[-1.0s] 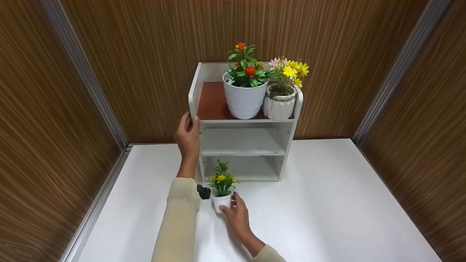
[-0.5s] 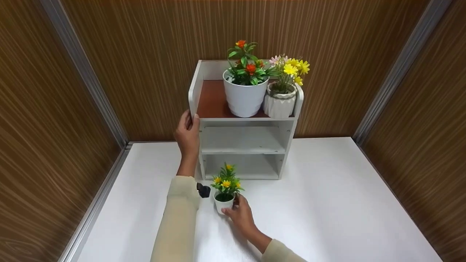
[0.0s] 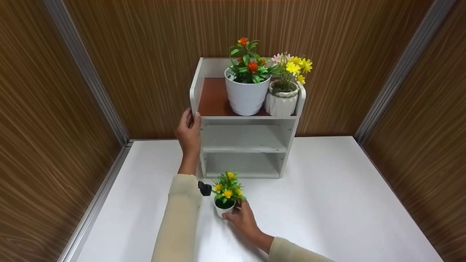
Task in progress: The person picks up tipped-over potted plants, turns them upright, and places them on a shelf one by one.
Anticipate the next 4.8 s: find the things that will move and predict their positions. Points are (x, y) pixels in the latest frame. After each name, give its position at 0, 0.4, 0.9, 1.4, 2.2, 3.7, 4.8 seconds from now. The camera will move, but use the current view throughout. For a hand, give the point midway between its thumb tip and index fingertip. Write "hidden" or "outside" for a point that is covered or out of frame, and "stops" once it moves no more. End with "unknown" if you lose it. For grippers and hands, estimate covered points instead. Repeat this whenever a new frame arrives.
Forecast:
small white pot with yellow flowers: (226, 199) (226, 201) (225, 203) (225, 203) (228, 198) (231, 123) (216, 98)
right hand: (233, 204) (230, 205) (230, 206) (231, 205) (234, 202) (237, 129) (221, 105)

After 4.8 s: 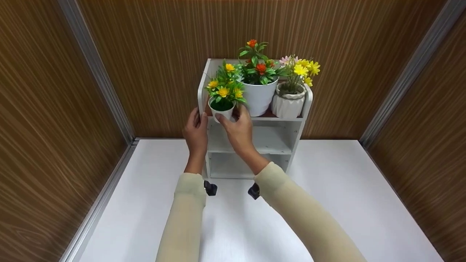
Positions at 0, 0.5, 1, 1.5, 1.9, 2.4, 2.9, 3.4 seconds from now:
small white pot with yellow flowers: (224, 98) (221, 96) (218, 93) (217, 92) stops
right hand: (228, 105) (226, 105) (223, 104) (223, 101) (222, 101) (222, 103) (226, 104) (230, 118)

